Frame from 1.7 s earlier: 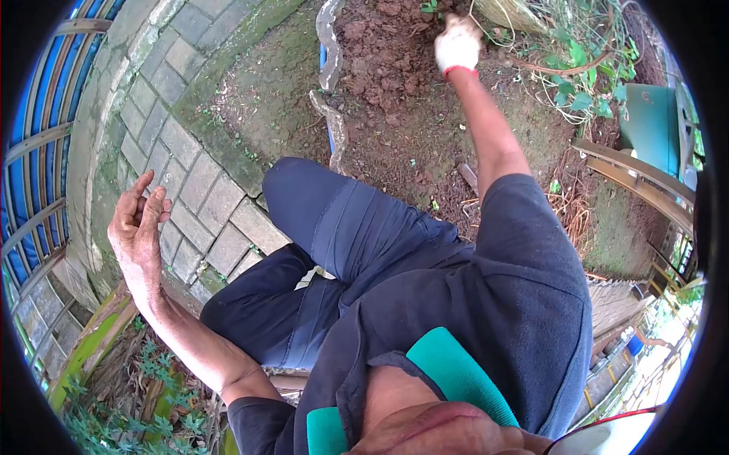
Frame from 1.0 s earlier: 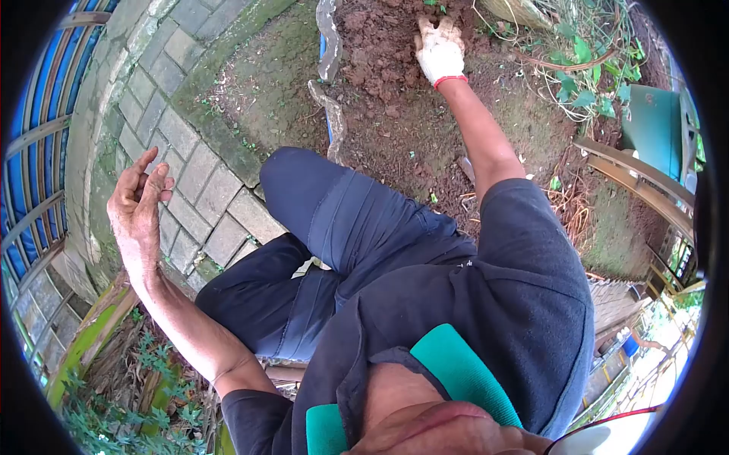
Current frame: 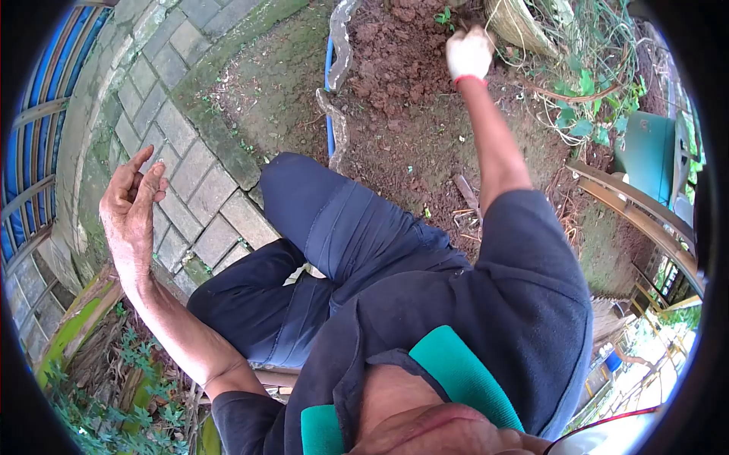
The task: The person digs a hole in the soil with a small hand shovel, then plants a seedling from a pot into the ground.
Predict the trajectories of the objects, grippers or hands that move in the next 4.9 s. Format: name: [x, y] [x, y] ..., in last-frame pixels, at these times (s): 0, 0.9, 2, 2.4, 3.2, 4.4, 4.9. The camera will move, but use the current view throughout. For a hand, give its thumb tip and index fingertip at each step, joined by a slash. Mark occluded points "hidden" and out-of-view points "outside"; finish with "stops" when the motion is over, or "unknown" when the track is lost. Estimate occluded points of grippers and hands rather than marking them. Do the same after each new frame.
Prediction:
left hand: [158, 164]/[149, 150] [150, 187]/[142, 168] [163, 162]/[155, 149] [159, 166]/[150, 151] [155, 174]/[147, 158] [183, 201]/[175, 183] [195, 173]/[184, 156]
right hand: [458, 32]/[467, 30] [425, 39]/[435, 24] [467, 27]/[467, 16] [438, 62]/[441, 47] [427, 3]/[433, 4] [403, 48]/[404, 30] [395, 102]/[395, 78]

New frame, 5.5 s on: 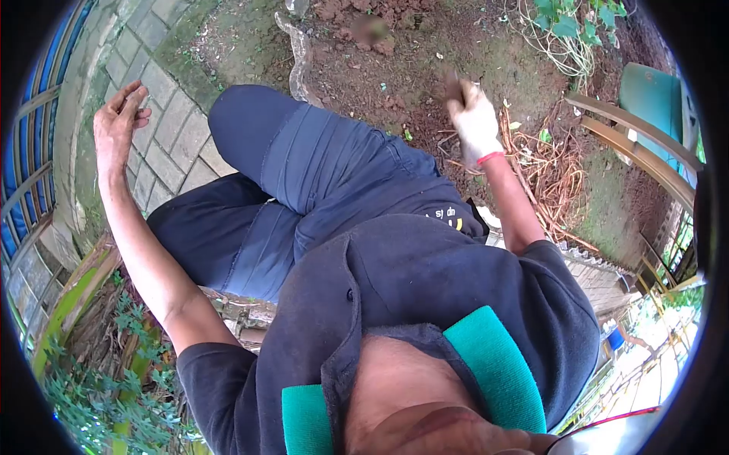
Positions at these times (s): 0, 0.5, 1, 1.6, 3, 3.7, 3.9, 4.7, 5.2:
small rusty hand shovel with a narrow blade: [458, 105] [447, 65] [437, 63] [381, 44] [414, 60] [399, 64] [415, 58] [347, 38] [385, 45]
left hand: [140, 90]/[138, 83] [136, 96]/[135, 90] [136, 88]/[135, 82] [140, 86]/[137, 80] [143, 85]/[139, 79] [138, 89]/[134, 83] [139, 88]/[137, 80] [153, 75]/[148, 80] [153, 75]/[151, 78]
right hand: [453, 102]/[459, 80] [435, 69]/[436, 70] [430, 67]/[437, 72] [384, 48]/[395, 59] [422, 67]/[431, 73] [402, 78]/[414, 86] [401, 78]/[416, 76] [347, 45]/[361, 61] [381, 55]/[396, 65]

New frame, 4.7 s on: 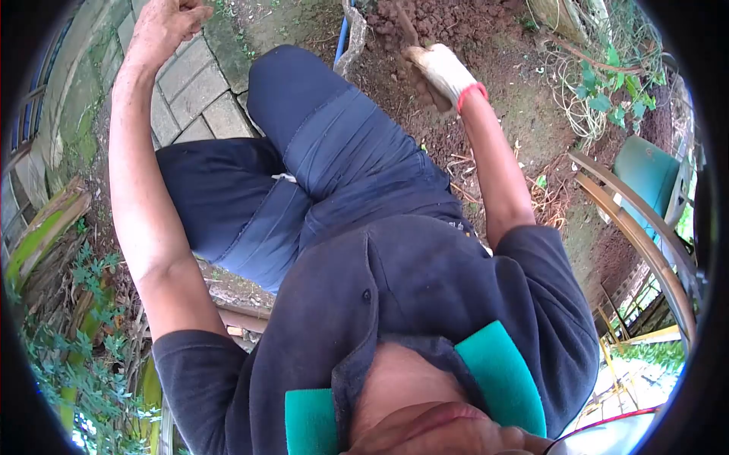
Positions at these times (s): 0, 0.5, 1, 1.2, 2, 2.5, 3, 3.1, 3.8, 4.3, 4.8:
small rusty hand shovel with a narrow blade: [415, 45] [440, 63] [448, 67] [455, 78] [431, 10] [475, 72] [502, 95] [506, 71] hidden hidden hidden
left hand: [204, 7]/[193, 12] [203, 7]/[196, 11] [200, 8]/[196, 10] [206, 8]/[201, 8] [198, 4]/[194, 2] [209, 2]/[204, 1] [199, 14]/[193, 12] [201, 12]/[195, 10] [192, 5]/[189, 4] stops
right hand: [409, 51]/[414, 70] [432, 71]/[438, 83] [437, 79]/[447, 83] [452, 92]/[456, 105] [415, 24]/[428, 35] [461, 73]/[457, 87] [487, 102]/[507, 109] [486, 82]/[506, 80] [480, 12]/[481, 5] outside [499, 5]/[499, 0]

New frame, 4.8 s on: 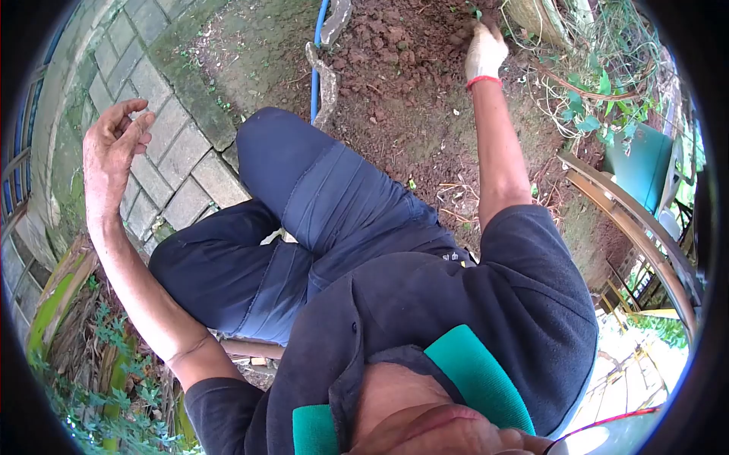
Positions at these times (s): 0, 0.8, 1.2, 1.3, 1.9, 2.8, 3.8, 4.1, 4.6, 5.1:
left hand: [147, 116]/[144, 107] [146, 116]/[143, 107] [142, 120]/[138, 111] [141, 121]/[137, 112] [143, 127]/[140, 118] [133, 131]/[130, 122] [138, 130]/[135, 122] [139, 135]/[136, 126] [144, 139]/[140, 131] [142, 130]/[141, 132]
right hand: [474, 23]/[473, 16] outside outside [436, 0]/outside [459, 17]/[464, 6] [483, 7]/[488, 6] [463, 40]/[472, 27] [394, 23]/[402, 3] [382, 105]/[399, 66] [407, 70]/[415, 54]

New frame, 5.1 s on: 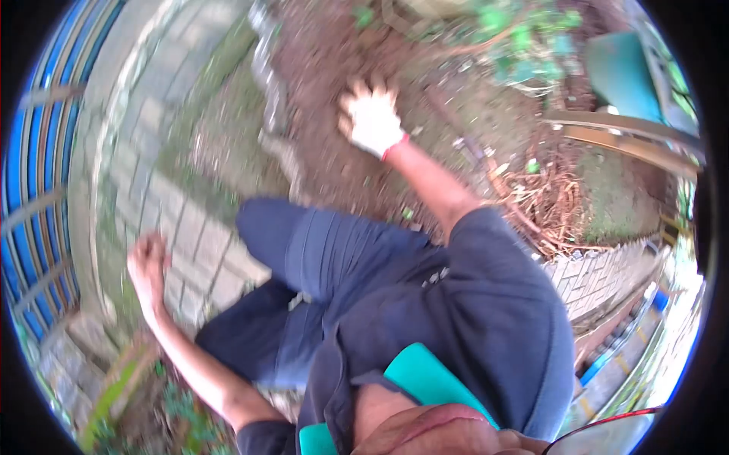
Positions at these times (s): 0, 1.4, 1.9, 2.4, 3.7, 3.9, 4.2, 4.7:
left hand: [159, 238]/[160, 239] [159, 233]/[161, 231] [136, 216]/[139, 228] [152, 262]/[152, 261] [151, 233]/[147, 231] [154, 231]/[150, 229] [161, 236]/[158, 234] [148, 236]/[149, 235]
right hand: [345, 119]/[345, 101] [637, 34]/[623, 23] [467, 173]/[474, 158] [361, 124]/[378, 89] [342, 164]/[342, 146] [356, 183]/[352, 164] [365, 189]/[360, 169] [523, 132]/[523, 126]

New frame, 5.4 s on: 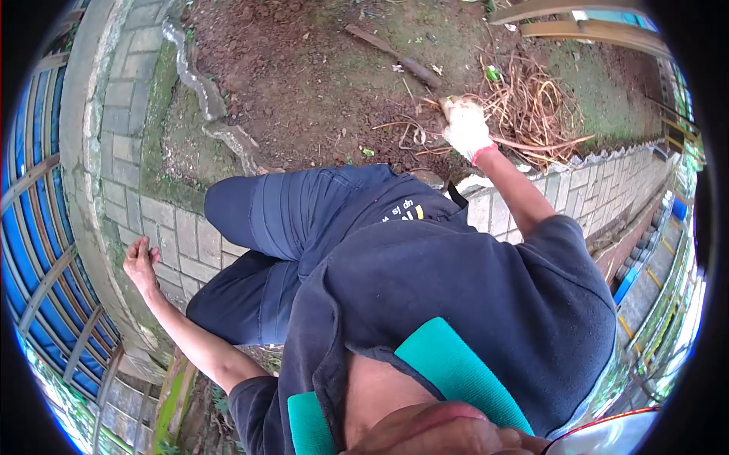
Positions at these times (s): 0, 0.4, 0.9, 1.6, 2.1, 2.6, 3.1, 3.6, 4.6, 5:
small rusty hand shovel with a narrow blade: [395, 56] [387, 49] [304, 99] [305, 104] [298, 95] [308, 123] stops
left hand: [143, 239]/[143, 238] [142, 249]/[142, 247] [136, 246]/[135, 244] [138, 264]/[138, 261] [137, 253]/[136, 250] [134, 259]/[132, 255] [135, 256]/[135, 254] [134, 260]/[135, 257] stops
right hand: [447, 116]/[445, 99] [411, 77]/[421, 64] [315, 113]/[324, 98] [306, 122]/[306, 101] [294, 114]/[302, 98] [290, 111]/[299, 95] [255, 98]/[250, 90] [283, 13]/outside [225, 32]/[215, 12] [217, 19]/[212, 3]

